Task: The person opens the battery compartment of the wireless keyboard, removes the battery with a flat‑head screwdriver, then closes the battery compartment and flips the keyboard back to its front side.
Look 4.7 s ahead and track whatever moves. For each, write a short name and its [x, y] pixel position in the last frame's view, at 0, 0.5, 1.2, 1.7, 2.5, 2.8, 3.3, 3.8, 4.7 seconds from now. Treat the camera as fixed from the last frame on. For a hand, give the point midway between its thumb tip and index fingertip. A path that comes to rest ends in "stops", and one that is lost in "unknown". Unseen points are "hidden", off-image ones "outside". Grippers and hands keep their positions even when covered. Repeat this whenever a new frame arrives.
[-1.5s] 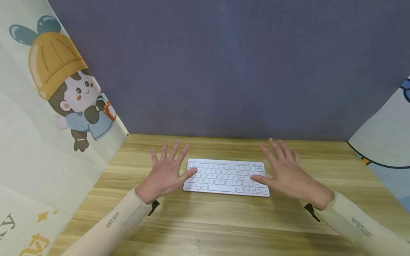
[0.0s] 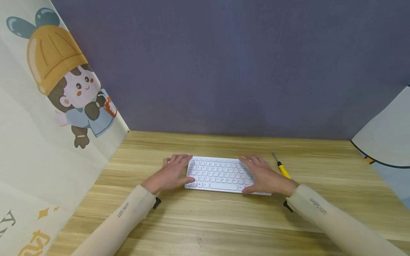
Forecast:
white wireless keyboard: [228, 175] [228, 175] [228, 174] [227, 173] [224, 167] [223, 165] [218, 159] [215, 155] [217, 153]
left hand: [194, 168] [193, 171] [192, 173] [191, 172] [188, 160] [187, 156] [188, 139] [195, 126] [210, 123]
right hand: [243, 176] [237, 177] [234, 177] [234, 176] [234, 172] [234, 170] [231, 168] [226, 166] [222, 164]

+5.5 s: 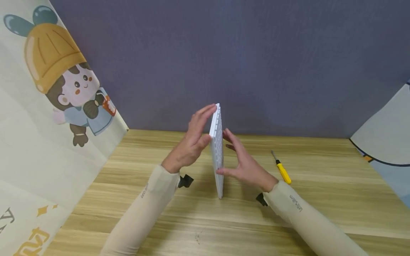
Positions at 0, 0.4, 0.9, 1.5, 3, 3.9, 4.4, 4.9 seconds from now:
white wireless keyboard: [218, 151] [218, 152] [220, 151] [220, 152] [229, 153] [246, 155] [252, 156] [253, 157]
left hand: [215, 121] [214, 120] [217, 120] [216, 120] [230, 133] [241, 158] [243, 164] [243, 165]
right hand: [223, 151] [223, 144] [226, 135] [225, 128] [241, 120] [273, 128] [286, 132] [290, 136]

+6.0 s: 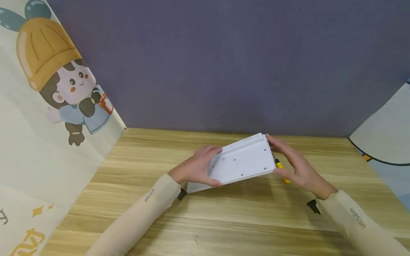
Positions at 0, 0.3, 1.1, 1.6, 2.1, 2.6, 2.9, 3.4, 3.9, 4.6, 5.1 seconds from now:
white wireless keyboard: [231, 163] [225, 165] [221, 168] stops
small white battery cover: [254, 138] [251, 143] [246, 153] [245, 155] [245, 155] [244, 155] [244, 155] [241, 155] stops
left hand: [224, 167] [220, 168] [220, 170] [220, 171] [220, 172] [217, 171] [208, 168] [196, 168] [192, 168] stops
right hand: [274, 154] [268, 161] [259, 171] [257, 174] [257, 175] [255, 166] [250, 162] [245, 158] stops

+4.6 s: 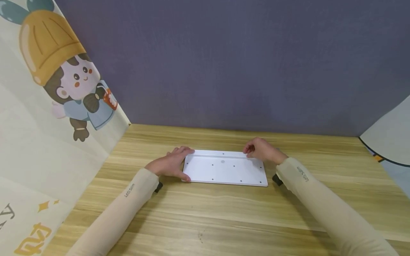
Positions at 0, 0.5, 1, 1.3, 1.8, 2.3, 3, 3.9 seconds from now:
right hand: [248, 156] [248, 156] [248, 155] [248, 154] [248, 146] [245, 146] [249, 144] [276, 155]

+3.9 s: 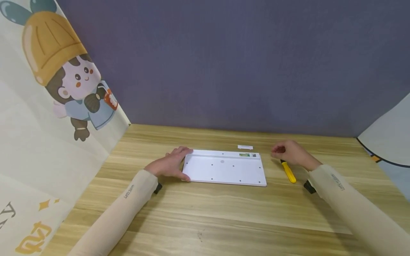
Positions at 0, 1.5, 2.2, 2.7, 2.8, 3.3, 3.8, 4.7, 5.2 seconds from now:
yellow-handled screwdriver: [286, 167] [284, 163] [283, 151] [283, 148] [282, 147] [268, 142] [259, 141] [255, 142] [263, 142]
right hand: [274, 156] [293, 171] [293, 152] [291, 144] [290, 142] [276, 136] [266, 134] [259, 136] [272, 137]

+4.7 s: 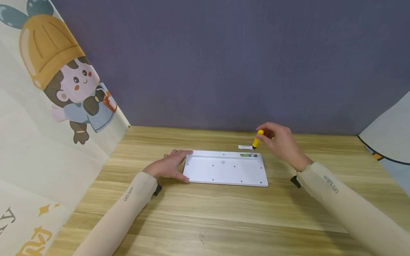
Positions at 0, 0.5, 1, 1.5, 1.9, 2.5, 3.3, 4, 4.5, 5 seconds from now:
yellow-handled screwdriver: [256, 142] [264, 141] [267, 143] [269, 143] [269, 143] [271, 144] [280, 148] [285, 170] [288, 172] [288, 177]
right hand: [260, 136] [273, 137] [280, 139] [282, 139] [284, 140] [285, 143] [298, 151] [293, 179] stops

